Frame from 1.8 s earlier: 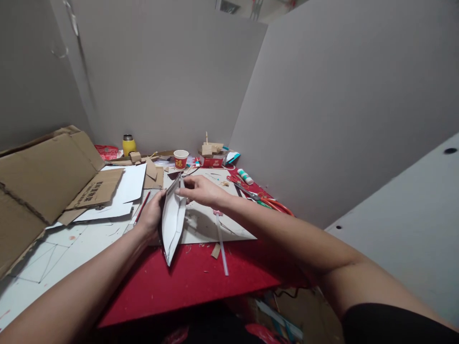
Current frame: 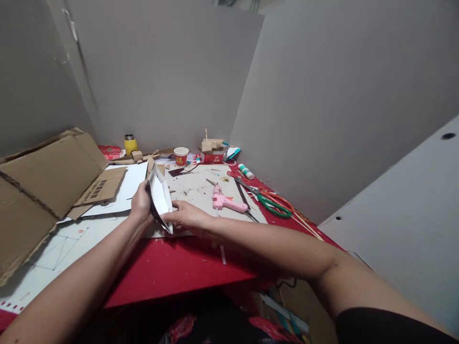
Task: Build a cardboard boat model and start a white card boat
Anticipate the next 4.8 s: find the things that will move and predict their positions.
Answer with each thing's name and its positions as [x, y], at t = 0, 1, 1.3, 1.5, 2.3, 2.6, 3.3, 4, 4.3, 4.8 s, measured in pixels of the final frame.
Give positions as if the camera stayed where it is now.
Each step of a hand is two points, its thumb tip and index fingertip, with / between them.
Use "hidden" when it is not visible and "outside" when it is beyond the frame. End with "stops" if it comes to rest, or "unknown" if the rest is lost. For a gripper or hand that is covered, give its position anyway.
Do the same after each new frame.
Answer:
card boat hull, white inside and dark outside: [159, 201] [164, 192] [164, 191] [163, 189] [170, 180] [179, 186] [190, 194] [191, 210] stops
leaf-shaped white card piece: [160, 197] hidden hidden hidden [175, 176] [187, 184] [199, 191] [202, 209] stops
left hand: [150, 182]/[156, 180] [153, 177]/[156, 184] [154, 177]/[157, 183] [151, 175]/[155, 180] [163, 191]/[166, 173] [170, 200]/[175, 178] [182, 191]/[183, 188] [192, 202]/[189, 197] [190, 199]/[185, 197] [185, 199]/[184, 200]
right hand: [160, 219]/[159, 212] [182, 204]/[182, 201] [181, 205]/[182, 202] [182, 199]/[180, 193] [202, 193]/[199, 181] [209, 197]/[202, 185] [208, 204]/[202, 187] [208, 213]/[197, 194] [208, 211]/[197, 197] [206, 212]/[196, 202]

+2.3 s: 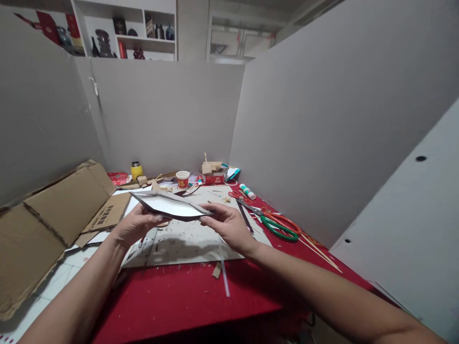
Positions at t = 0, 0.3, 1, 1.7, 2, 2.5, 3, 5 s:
card boat hull, white inside and dark outside: [171, 207] [180, 211] [192, 217] [193, 234] [195, 233] [194, 237] [185, 229] [187, 261]
leaf-shaped white card piece: [172, 206] [183, 212] [195, 219] [199, 237] [199, 234] [197, 236] [189, 228] [221, 189]
left hand: [164, 218]/[167, 200] [171, 226]/[175, 204] [183, 217]/[184, 214] [192, 228]/[190, 222] [190, 224]/[186, 222] [186, 224]/[185, 225] [180, 220]/[179, 220] [181, 232]/[184, 228]
right hand: [200, 219]/[197, 207] [207, 223]/[201, 210] [208, 229]/[202, 212] [208, 238]/[198, 219] [209, 236]/[198, 221] [207, 237]/[197, 227] [198, 237]/[190, 229] [220, 184]/[222, 184]

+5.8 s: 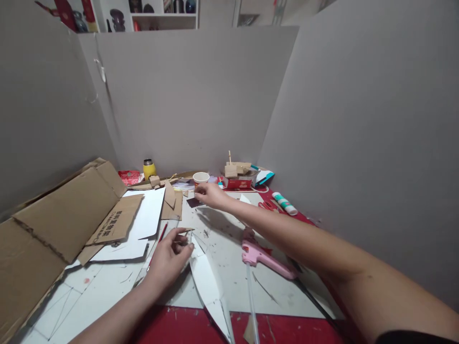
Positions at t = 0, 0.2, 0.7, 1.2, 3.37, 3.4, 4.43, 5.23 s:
card boat hull, white inside and dark outside: [209, 285] [208, 284] [205, 287] [208, 296] stops
large white card sheet with dark printed back: [146, 219] [146, 219] [146, 219] [146, 219] [146, 219] [146, 219] [133, 222] [126, 222]
large folded brown cardboard sheet: [56, 229] [56, 229] [56, 229] [56, 229] [11, 261] [11, 262] [55, 241] [22, 248]
left hand: [192, 243]/[189, 232] [194, 251]/[192, 232] [190, 252]/[191, 232] [182, 236]/[182, 226] [104, 256]/[108, 241] [104, 255]/[108, 242] [101, 250]/[101, 239] [88, 236]/[85, 216]
right hand: [196, 195]/[195, 194] [174, 195]/[176, 192] [171, 199]/[174, 196] [191, 204]/[189, 197] [271, 262]/[267, 250] [271, 262]/[266, 248] [131, 250]/[132, 249] [141, 233]/[131, 232]

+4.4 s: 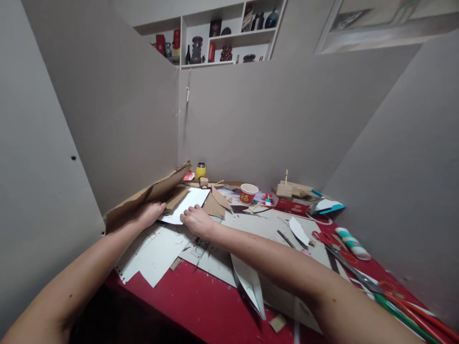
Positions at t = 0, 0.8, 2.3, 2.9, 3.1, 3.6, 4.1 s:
large white card sheet with dark printed back: [186, 204] [184, 201] hidden hidden hidden [322, 220] [280, 207]
large folded brown cardboard sheet: [147, 198] [134, 195] [140, 199] [137, 197] [136, 200] [161, 188] [143, 202]
left hand: [165, 215]/[165, 208] [160, 203]/[159, 189] [150, 182]/[151, 169] [154, 180]/[148, 179] [154, 180]/[148, 179] [166, 178]/[161, 171] [297, 245]/[283, 213]
right hand: [186, 222]/[186, 222] [199, 211]/[191, 208] unknown

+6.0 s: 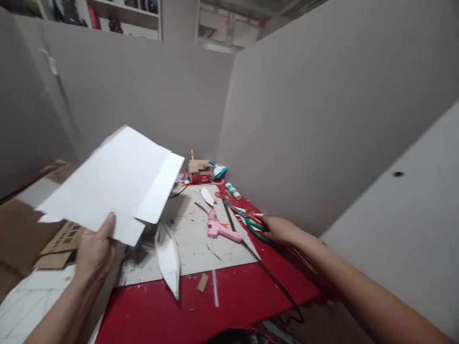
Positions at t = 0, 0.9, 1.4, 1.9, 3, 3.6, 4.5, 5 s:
large white card sheet with dark printed back: [115, 183] [110, 184] [113, 187] [120, 193] [129, 195] [128, 195] [135, 206] [137, 206]
large scissors with green and red handles: [251, 221] [217, 245] [173, 244] [171, 243] [168, 243] stops
left hand: [115, 214]/[112, 208] [107, 216]/[105, 213] [101, 218]/[101, 211] [105, 218]/[107, 214] [111, 223]/[113, 213] [118, 228]/[123, 218] [107, 223]/[109, 217] [106, 223]/[110, 221]
right hand: [261, 232]/[259, 227] [219, 262]/[216, 254] [174, 252]/[188, 257] [174, 250]/[187, 256] [169, 255]/[180, 257] [175, 252]/[176, 252] [174, 256]/[179, 271] unknown

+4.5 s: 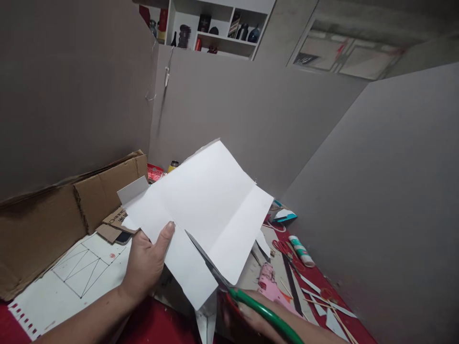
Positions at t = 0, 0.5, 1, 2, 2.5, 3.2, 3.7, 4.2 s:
large white card sheet with dark printed back: [201, 217] [203, 218] [207, 222] [202, 226] [208, 230] [218, 235] [213, 237] [203, 246]
large scissors with green and red handles: [233, 291] [232, 291] [232, 291] [223, 291] [222, 290] [220, 287] [220, 288] [218, 283]

